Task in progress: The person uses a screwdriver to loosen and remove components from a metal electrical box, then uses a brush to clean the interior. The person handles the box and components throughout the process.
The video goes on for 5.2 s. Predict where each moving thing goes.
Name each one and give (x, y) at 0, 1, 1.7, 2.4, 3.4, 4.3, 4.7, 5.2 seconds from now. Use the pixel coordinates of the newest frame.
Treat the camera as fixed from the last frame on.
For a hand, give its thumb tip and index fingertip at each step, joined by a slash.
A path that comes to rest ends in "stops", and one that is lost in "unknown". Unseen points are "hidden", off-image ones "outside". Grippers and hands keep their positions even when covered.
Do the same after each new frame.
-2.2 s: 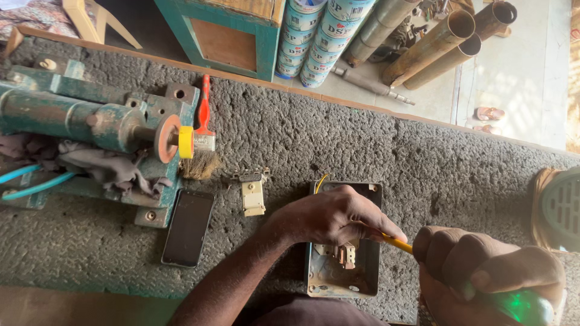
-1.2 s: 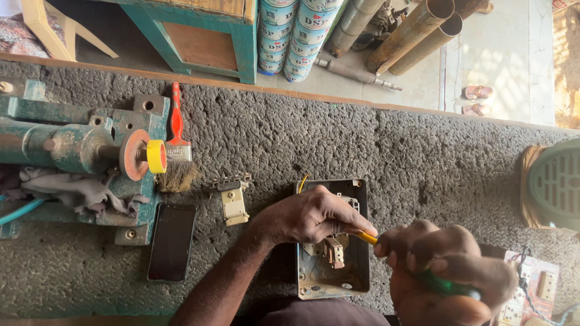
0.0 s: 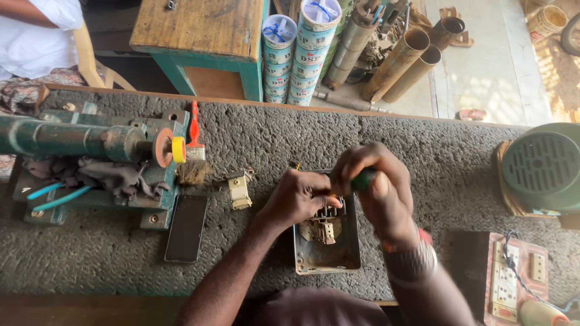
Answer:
green-handled screwdriver with yellow shaft: (344, 188) (369, 191) (353, 181) (351, 174) (339, 178) (345, 174) (355, 182) (428, 212)
left hand: (338, 203)/(333, 198) (350, 198)/(348, 197) (344, 199)/(349, 193) (342, 199)/(351, 191) (338, 204)/(342, 196) (354, 201)/(339, 189) (345, 205)/(337, 190) (344, 186)/(329, 194)
right hand: (379, 183)/(352, 178) (417, 181)/(378, 180) (417, 180)/(376, 197) (408, 176)/(371, 196) (386, 209)/(361, 190) (353, 185)/(362, 170) (427, 183)/(382, 190) (524, 253)/(481, 249)

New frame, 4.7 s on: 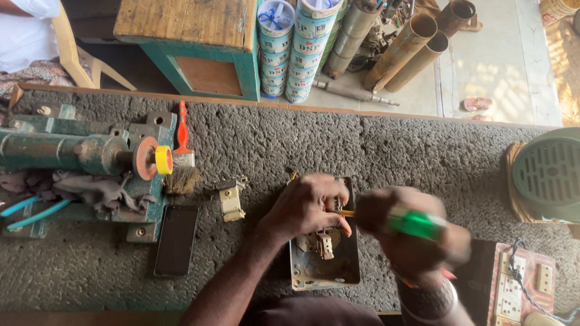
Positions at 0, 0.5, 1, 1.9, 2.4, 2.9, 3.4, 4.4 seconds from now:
green-handled screwdriver with yellow shaft: (364, 216) (448, 257) (413, 272) (424, 293) (423, 319) outside outside (445, 317)
left hand: (349, 225)/(340, 208) (348, 202)/(331, 210) (340, 198)/(339, 207) (344, 208)/(341, 214) (346, 206)/(341, 212) (345, 202)/(341, 209) (341, 195)/(340, 193) (346, 181)/(350, 185)
right hand: (452, 230)/(394, 224) outside/(511, 309) outside outside outside outside outside outside

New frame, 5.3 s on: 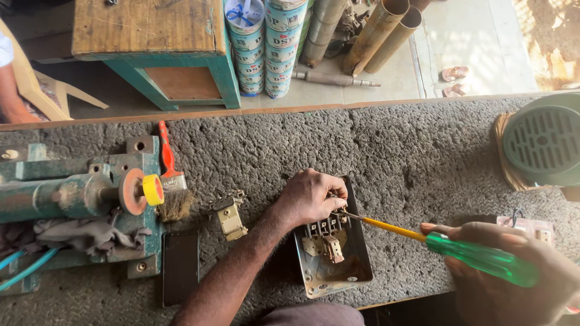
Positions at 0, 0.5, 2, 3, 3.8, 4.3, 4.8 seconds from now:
green-handled screwdriver with yellow shaft: (424, 238) (395, 225) (424, 268) (392, 220) (413, 193) (385, 220) (413, 262)
black relay block with yellow wires: (327, 201) (327, 201) hidden hidden (329, 195) (346, 191) (395, 210)
left hand: (344, 204)/(341, 199) (342, 201)/(339, 199) (386, 230)/(359, 212) (377, 226)/(371, 200) (315, 197)/(310, 187) (326, 195)/(321, 174) (367, 211)/(369, 189)
right hand: (455, 244)/(457, 229) (407, 244)/(452, 218) (507, 226)/(428, 214) (380, 215)/(381, 202) (410, 204)/(406, 203) (385, 232)/(389, 220) (393, 220)/(409, 184)

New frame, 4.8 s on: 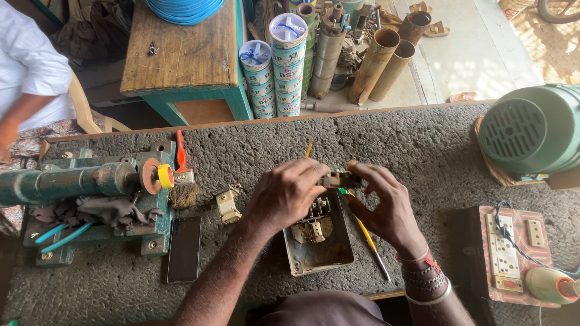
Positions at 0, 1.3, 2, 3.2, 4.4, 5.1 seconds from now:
green-handled screwdriver with yellow shaft: (365, 233) (352, 198) (433, 208) (441, 222) (388, 231) (419, 225)
black relay block with yellow wires: (338, 180) (425, 162) stops
left hand: (325, 189)/(324, 169) (297, 221)/(291, 200) (283, 219)/(289, 199) (300, 217)/(291, 200) (300, 222)/(294, 193) (303, 226)/(300, 193)
right hand: (349, 198)/(355, 163) (341, 194)/(352, 186) (450, 194)/(512, 147) (459, 224)/(543, 219) (399, 230)/(446, 215) (435, 229)/(508, 227)

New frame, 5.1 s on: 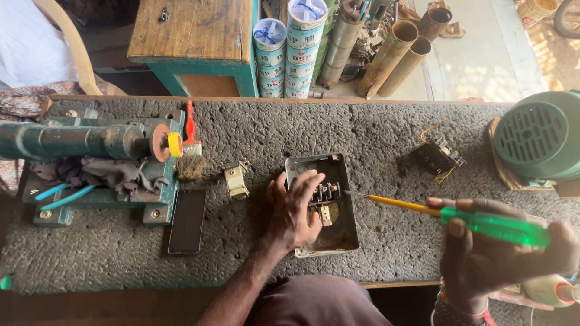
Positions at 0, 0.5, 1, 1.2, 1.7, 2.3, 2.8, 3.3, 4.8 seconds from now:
green-handled screwdriver with yellow shaft: (439, 213) (400, 246) (396, 245) (396, 246) (382, 253) (363, 267) (371, 264) (367, 259) (356, 183)
left hand: (312, 210)/(313, 176) (318, 204)/(320, 172) (320, 203)/(319, 171) (323, 202)/(324, 174) (359, 218)/(354, 214) (364, 222)/(353, 220) (360, 228)/(365, 216) (351, 218)/(354, 207) (297, 179)/(290, 173)
right hand: (457, 217)/(534, 218) (410, 262)/(444, 252) (400, 260)/(429, 247) (402, 262)/(423, 244) (366, 252)/(380, 241) (344, 254)/(352, 246) (360, 248)/(361, 236) (354, 239)/(356, 228) (346, 195)/(349, 183)

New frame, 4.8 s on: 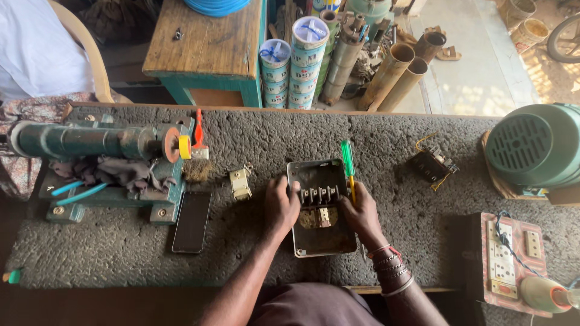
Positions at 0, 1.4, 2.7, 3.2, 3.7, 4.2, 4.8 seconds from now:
green-handled screwdriver with yellow shaft: (352, 186) (401, 172) (355, 170) (355, 172) (358, 176) (354, 179) (352, 175)
open metal electrical box: (322, 207) (323, 187) (321, 209) stops
left hand: (295, 181)/(288, 177) (347, 159)/(339, 154) (332, 184)/(339, 177) (333, 184)/(339, 178) (332, 185)/(339, 179) (342, 193)/(345, 180) (339, 181)/(344, 174)
right hand: (341, 197)/(345, 185) (385, 174)/(389, 158) (345, 167)/(346, 144) (346, 169)/(346, 142) (348, 172)/(350, 148) (335, 178)/(337, 161) (338, 172)/(341, 158)

